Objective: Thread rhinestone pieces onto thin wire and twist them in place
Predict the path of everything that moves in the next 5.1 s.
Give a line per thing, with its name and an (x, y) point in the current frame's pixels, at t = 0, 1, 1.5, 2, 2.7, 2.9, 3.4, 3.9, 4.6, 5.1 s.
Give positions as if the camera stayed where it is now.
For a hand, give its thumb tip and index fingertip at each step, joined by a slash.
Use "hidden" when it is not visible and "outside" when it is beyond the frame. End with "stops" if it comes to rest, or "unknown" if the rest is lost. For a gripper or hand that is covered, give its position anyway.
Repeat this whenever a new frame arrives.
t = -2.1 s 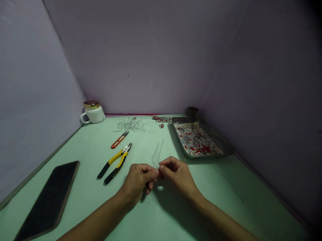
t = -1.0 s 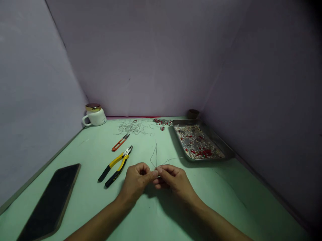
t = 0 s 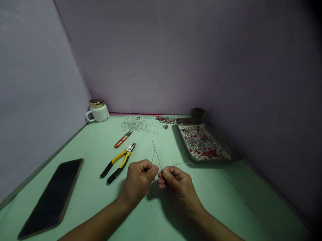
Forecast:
thin wire sprig with rhinestones: (160, 170) (157, 176) (156, 181) (161, 172) (159, 173) (160, 174) (160, 173) (161, 174) (160, 173) (164, 169)
left hand: (158, 167)/(153, 179) (158, 163)/(159, 171) (139, 142)/(138, 146) (163, 169)/(160, 173) (159, 170)/(158, 175) (160, 171)/(158, 176) (160, 170)/(159, 175) (162, 173)/(160, 180) (160, 171)/(159, 179) (161, 169)/(160, 181)
right hand: (164, 171)/(163, 172) (159, 177)/(159, 180) (157, 178)/(158, 183) (164, 173)/(160, 174) (161, 176)/(159, 176) (161, 177)/(159, 176) (161, 177)/(159, 174) (161, 181)/(158, 177) (157, 179)/(155, 179) (162, 173)/(160, 172)

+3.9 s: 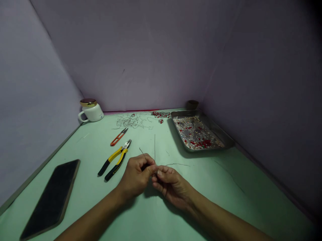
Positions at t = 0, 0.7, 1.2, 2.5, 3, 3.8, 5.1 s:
left hand: (156, 166)/(155, 172) (155, 164)/(154, 172) (155, 162)/(155, 173) (146, 156)/(150, 154) (151, 166)/(155, 171) (151, 172)/(150, 178) (152, 164)/(152, 152)
right hand: (156, 173)/(153, 170) (152, 172)/(151, 172) (157, 166)/(155, 165) (156, 165)/(157, 165) (153, 168)/(154, 170) (153, 170)/(153, 175) (159, 178)/(156, 184)

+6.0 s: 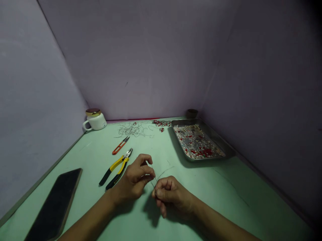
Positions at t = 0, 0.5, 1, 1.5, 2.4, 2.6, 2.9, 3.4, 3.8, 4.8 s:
thin wire sprig with rhinestones: (154, 187) (155, 183) (157, 176) (154, 180) (157, 175) (156, 176) stops
left hand: (149, 176)/(156, 180) (152, 181)/(162, 185) (150, 176)/(157, 178) (148, 184)/(152, 189) (154, 176)/(158, 179) (153, 177)/(156, 183) (154, 178)/(154, 185) (153, 177)/(157, 184) (152, 179)/(156, 186) (153, 179)/(153, 184)
right hand: (156, 191)/(154, 196) (156, 193)/(154, 198) (157, 177)/(158, 183) (155, 182)/(156, 185) (155, 178)/(157, 179) (154, 178)/(157, 180) (154, 179)/(155, 181) (155, 179)/(155, 178) (155, 180)/(152, 181) (153, 181)/(156, 182)

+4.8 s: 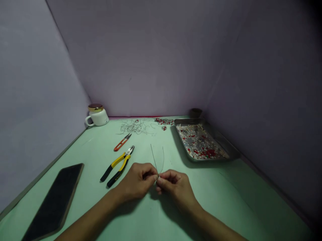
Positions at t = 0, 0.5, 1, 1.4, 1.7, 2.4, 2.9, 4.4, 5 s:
thin wire sprig with rhinestones: (158, 175) (157, 173) (156, 178) (153, 181) (157, 174) (161, 169) (162, 167) (158, 174) (155, 172)
left hand: (154, 176)/(155, 182) (158, 174)/(156, 179) (156, 178)/(155, 180) (155, 168)/(153, 172) (147, 152)/(151, 149) (154, 160)/(154, 168) (160, 166)/(160, 167) (158, 174)/(157, 184) (156, 172)/(154, 182)
right hand: (155, 178)/(158, 179) (155, 179)/(154, 178) (153, 184)/(155, 189) (152, 186)/(155, 189) (157, 176)/(157, 179) (160, 170)/(161, 176) (160, 169)/(161, 173) (171, 160)/(173, 163) (185, 152)/(186, 154)

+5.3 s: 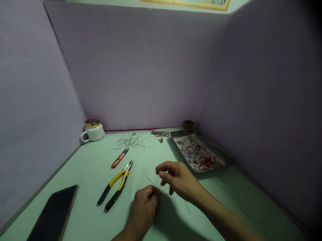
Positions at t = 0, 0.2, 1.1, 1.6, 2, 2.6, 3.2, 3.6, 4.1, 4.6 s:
thin wire sprig with rhinestones: (158, 189) (157, 187) (156, 186) (156, 184) (159, 189) (152, 180) (156, 182) stops
left hand: (160, 193)/(159, 200) (160, 193)/(158, 201) (157, 185)/(156, 197) (159, 187)/(158, 199) (159, 194)/(160, 202) (155, 184)/(153, 191) (157, 181)/(156, 192) (155, 178)/(159, 184) (156, 179)/(156, 187) (158, 181)/(158, 187)
right hand: (159, 174)/(156, 171) (151, 177)/(147, 178) (172, 148)/(170, 146) (161, 162)/(161, 165) (153, 174)/(149, 173) (157, 163)/(157, 152) (159, 176)/(159, 179) (161, 174)/(162, 180) (158, 180)/(157, 183) (155, 184)/(157, 188)

